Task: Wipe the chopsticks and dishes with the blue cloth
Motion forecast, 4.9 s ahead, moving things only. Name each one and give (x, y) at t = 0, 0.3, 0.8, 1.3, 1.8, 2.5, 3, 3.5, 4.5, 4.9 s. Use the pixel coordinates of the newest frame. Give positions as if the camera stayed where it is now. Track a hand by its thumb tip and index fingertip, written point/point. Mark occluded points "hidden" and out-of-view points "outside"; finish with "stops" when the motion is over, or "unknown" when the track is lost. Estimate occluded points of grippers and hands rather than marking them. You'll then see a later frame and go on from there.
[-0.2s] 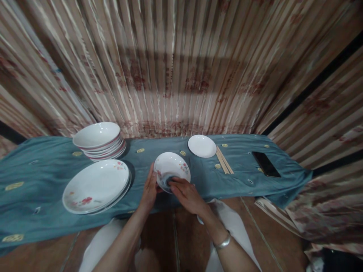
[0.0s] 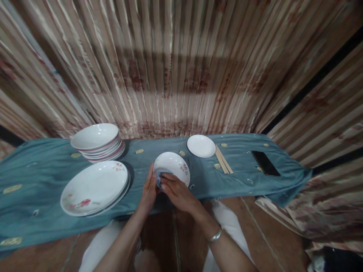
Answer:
light blue cloth: (161, 180) (164, 164) (177, 167) (173, 182) (168, 168) (175, 187) (162, 182) (168, 163) (180, 187) (170, 194)
right hand: (162, 186)/(155, 180) (161, 177)/(159, 166) (174, 177)/(173, 169) (171, 196)/(169, 187) (166, 180)/(165, 170) (175, 190)/(171, 195) (166, 183)/(155, 181) (166, 169)/(164, 161) (178, 186)/(179, 195) (172, 187)/(164, 191)

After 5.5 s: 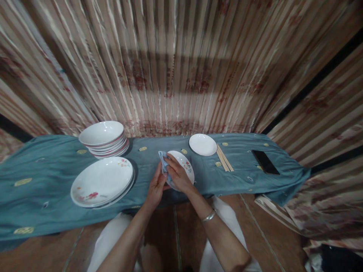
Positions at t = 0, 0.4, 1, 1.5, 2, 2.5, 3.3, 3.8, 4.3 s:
light blue cloth: (164, 162) (171, 155) (184, 167) (184, 183) (168, 183) (162, 166) (185, 184) (179, 166) (165, 167)
left hand: (168, 172)/(161, 162) (167, 171)/(161, 162) (167, 172)/(160, 163) (167, 173)/(160, 163) (160, 172)/(162, 163) (159, 172)/(162, 164) (168, 174)/(162, 163) stops
right hand: (167, 166)/(161, 158) (175, 156)/(171, 151) (190, 168)/(187, 165) (191, 185)/(186, 181) (174, 182)/(169, 177) (163, 169)/(162, 168) (187, 183)/(183, 184) (182, 163)/(180, 163) (167, 170)/(163, 164)

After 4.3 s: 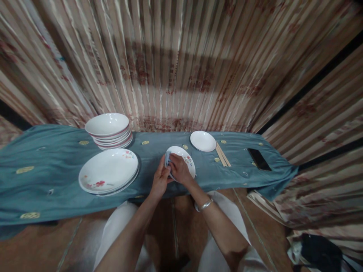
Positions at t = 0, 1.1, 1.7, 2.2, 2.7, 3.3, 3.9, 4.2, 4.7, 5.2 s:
small white floral dish: (181, 164) (179, 165) (178, 164) (175, 164) (178, 163) (177, 161) (189, 153) (183, 151) (173, 151) (171, 153)
light blue cloth: (168, 159) (178, 163) (170, 173) (179, 168) (194, 162) (200, 157) (181, 149) (174, 144) (181, 138) (185, 146)
left hand: (171, 166)/(164, 156) (169, 165)/(163, 156) (167, 164)/(160, 156) (161, 162)/(161, 157) (173, 174)/(170, 163) (184, 175)/(188, 174) (185, 157)/(183, 155) (175, 151)/(172, 152) (165, 147)/(164, 151) (159, 150)/(160, 149)
right hand: (170, 163)/(166, 157) (181, 165)/(176, 160) (176, 175)/(166, 173) (184, 170)/(177, 167) (194, 158)/(192, 158) (202, 154)/(199, 153) (185, 160)/(182, 147) (175, 154)/(175, 140) (183, 143)/(183, 135) unknown

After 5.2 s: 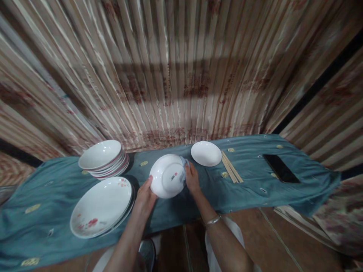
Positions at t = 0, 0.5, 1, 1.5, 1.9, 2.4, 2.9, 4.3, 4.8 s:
small white floral dish: (168, 176) (175, 178) (176, 180) (176, 180) (176, 180) (176, 180) (176, 180) (178, 180) (179, 183)
light blue cloth: (184, 165) (190, 171) (191, 174) (190, 189) (175, 194) (162, 185) (160, 174) (183, 163) (191, 170)
left hand: (154, 176)/(156, 173) (160, 176)/(164, 173) (159, 179)/(163, 175) (163, 180)/(163, 177) (164, 179)/(164, 174) (157, 178)/(161, 176) (157, 175)/(160, 174) (168, 176)/(166, 174) (165, 178)/(164, 178)

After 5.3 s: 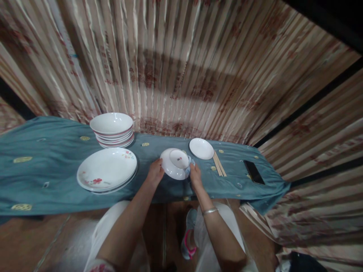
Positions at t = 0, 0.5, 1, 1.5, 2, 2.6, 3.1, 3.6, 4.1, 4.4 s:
light blue cloth: (190, 164) (184, 176) (174, 176) (166, 166) (174, 162) (183, 157) (178, 170) (167, 164) (166, 155) (171, 154)
right hand: (191, 162)/(189, 160) (182, 180)/(189, 172) (177, 192)/(177, 175) (171, 174)/(167, 162) unknown

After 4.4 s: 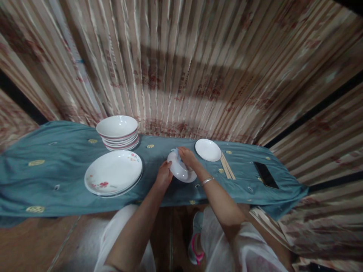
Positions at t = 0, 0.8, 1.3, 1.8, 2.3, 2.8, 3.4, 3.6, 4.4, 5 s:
small white floral dish: (182, 165) (183, 166) (184, 164) (184, 155) (174, 155) (179, 162) (180, 162) (181, 163) (196, 164) (188, 165)
light blue cloth: (177, 156) (192, 171) (186, 177) (183, 164) (182, 169) (191, 182) (192, 184) (193, 185) (208, 185) (204, 179)
right hand: (179, 151)/(175, 149) (196, 170)/(196, 163) (186, 184)/(192, 172) (183, 175)/(185, 161) (180, 173)/(179, 164) (193, 167)/(189, 174) (191, 169)/(190, 176) (192, 170)/(190, 176) (209, 173)/(205, 178) (208, 169)/(205, 171)

